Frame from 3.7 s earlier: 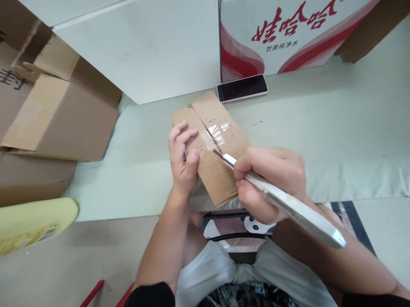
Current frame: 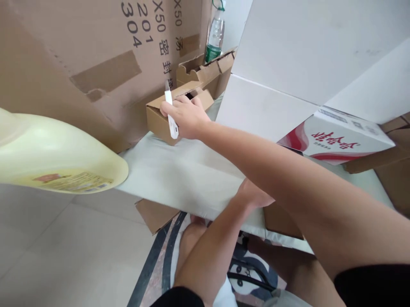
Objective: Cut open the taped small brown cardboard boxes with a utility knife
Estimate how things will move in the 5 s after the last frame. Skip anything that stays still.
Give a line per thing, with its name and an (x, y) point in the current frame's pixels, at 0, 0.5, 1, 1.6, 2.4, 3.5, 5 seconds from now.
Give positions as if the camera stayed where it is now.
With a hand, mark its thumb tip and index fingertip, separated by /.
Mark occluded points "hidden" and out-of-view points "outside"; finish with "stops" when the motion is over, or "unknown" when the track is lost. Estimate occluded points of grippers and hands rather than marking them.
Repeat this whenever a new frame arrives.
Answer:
white utility knife: (171, 113) (254, 115) (289, 175) (306, 196) outside (353, 208) (369, 238)
small brown cardboard box: (282, 220) (282, 220) (282, 220) (282, 220) (282, 220) (302, 185) (316, 192)
small brown cardboard box: (174, 113) (210, 131) (229, 156) (235, 163) (247, 153) stops
left hand: (282, 194)/(283, 177) (296, 204)/(268, 203) (221, 147)/(210, 127) (223, 147)/(220, 128) (276, 173)/(297, 163) (314, 222)/(314, 206) unknown
right hand: (183, 126)/(167, 118) (245, 133)/(246, 123) (277, 185)/(279, 181) (281, 196)/(293, 198) outside/(380, 187) (320, 194)/(317, 196) (356, 225)/(355, 220)

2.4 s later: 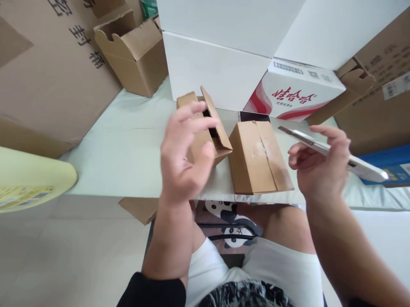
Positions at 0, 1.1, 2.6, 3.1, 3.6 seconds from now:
white utility knife: (333, 153) (298, 159) (318, 181) (308, 177) (318, 193)
small brown cardboard box: (258, 158) (257, 149) (277, 153) (276, 153) (270, 166)
left hand: (204, 142)/(218, 127) (266, 180)/(268, 166) unknown
right hand: (329, 132)/(310, 134) (272, 154)/(270, 156) (307, 173)/(309, 169) (295, 176)/(297, 165) (296, 191)/(310, 180)

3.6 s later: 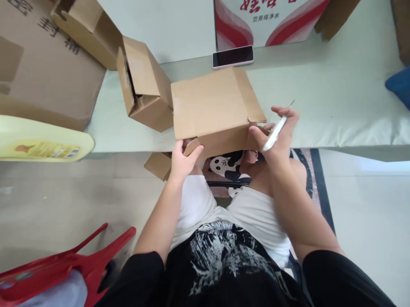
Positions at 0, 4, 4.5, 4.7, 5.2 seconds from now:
white utility knife: (276, 131) hidden (283, 122) (266, 127) (264, 128)
small brown cardboard box: (215, 109) hidden (352, 21) stops
left hand: (204, 146)/(191, 144) (216, 131)/(217, 124) (218, 131)/(219, 124) (210, 133)/(212, 124) (168, 121)/(153, 88)

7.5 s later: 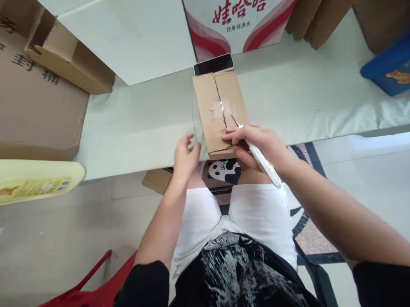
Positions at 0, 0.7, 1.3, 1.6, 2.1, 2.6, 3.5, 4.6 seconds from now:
white utility knife: (258, 155) (269, 118) (251, 110) (242, 115) (284, 115) (286, 137) (286, 142) (277, 147)
small brown cardboard box: (220, 113) (222, 117) (224, 119) (224, 119) (224, 117) (224, 117) (228, 121) (213, 125)
left hand: (198, 144)/(195, 137) (211, 76)/(209, 88) (207, 77)/(214, 81) (210, 83)/(214, 85) (210, 77)/(215, 84) (212, 78)/(213, 86) (211, 104)/(216, 89) (194, 161)/(194, 147)
right hand: (236, 148)/(232, 146) (230, 104)/(227, 95) (222, 106)/(223, 106) (219, 112)/(219, 109) (237, 117)/(240, 125) (271, 108)/(260, 119) (260, 124)/(273, 124) (255, 145)/(269, 137)

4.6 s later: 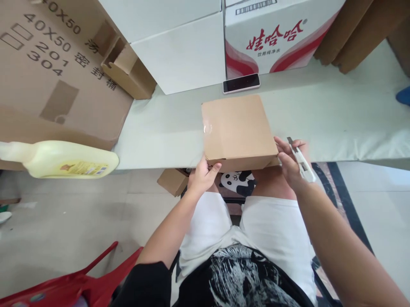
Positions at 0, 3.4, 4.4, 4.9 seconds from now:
white utility knife: (300, 159) (348, 211) outside outside
small brown cardboard box: (238, 132) (248, 182) (354, 117) (373, 71)
left hand: (217, 163)/(216, 150) (201, 170)/(201, 169) (219, 143)/(220, 146) (221, 141)/(220, 134)
right hand: (277, 155)/(292, 149) (302, 179)/(298, 183) (373, 183)/(361, 197) unknown

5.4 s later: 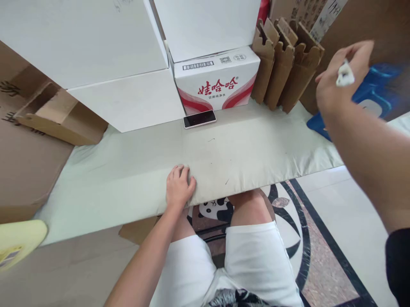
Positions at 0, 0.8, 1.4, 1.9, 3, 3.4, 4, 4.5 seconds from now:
white utility knife: (345, 74) (220, 170) (218, 171) (239, 170) (255, 170) (222, 193) (207, 226) (226, 226)
small brown cardboard box: (64, 118) (64, 118) (64, 135) (154, 196) (211, 170) (165, 167) (195, 180) (193, 187)
left hand: (190, 177)/(187, 169) (112, 148)/(113, 139) (45, 138)/(40, 134) (132, 196)/(137, 193) (205, 186)/(208, 157) (149, 184)/(148, 166) (186, 192)/(184, 197) (192, 137)/(191, 148)
right hand: (338, 50)/(337, 56) (211, 167)/(213, 168) (211, 167)/(211, 169) (225, 163)/(229, 157) (239, 164)/(250, 161) (206, 194)/(214, 185) (197, 222)/(195, 221) (195, 224)/(194, 205)

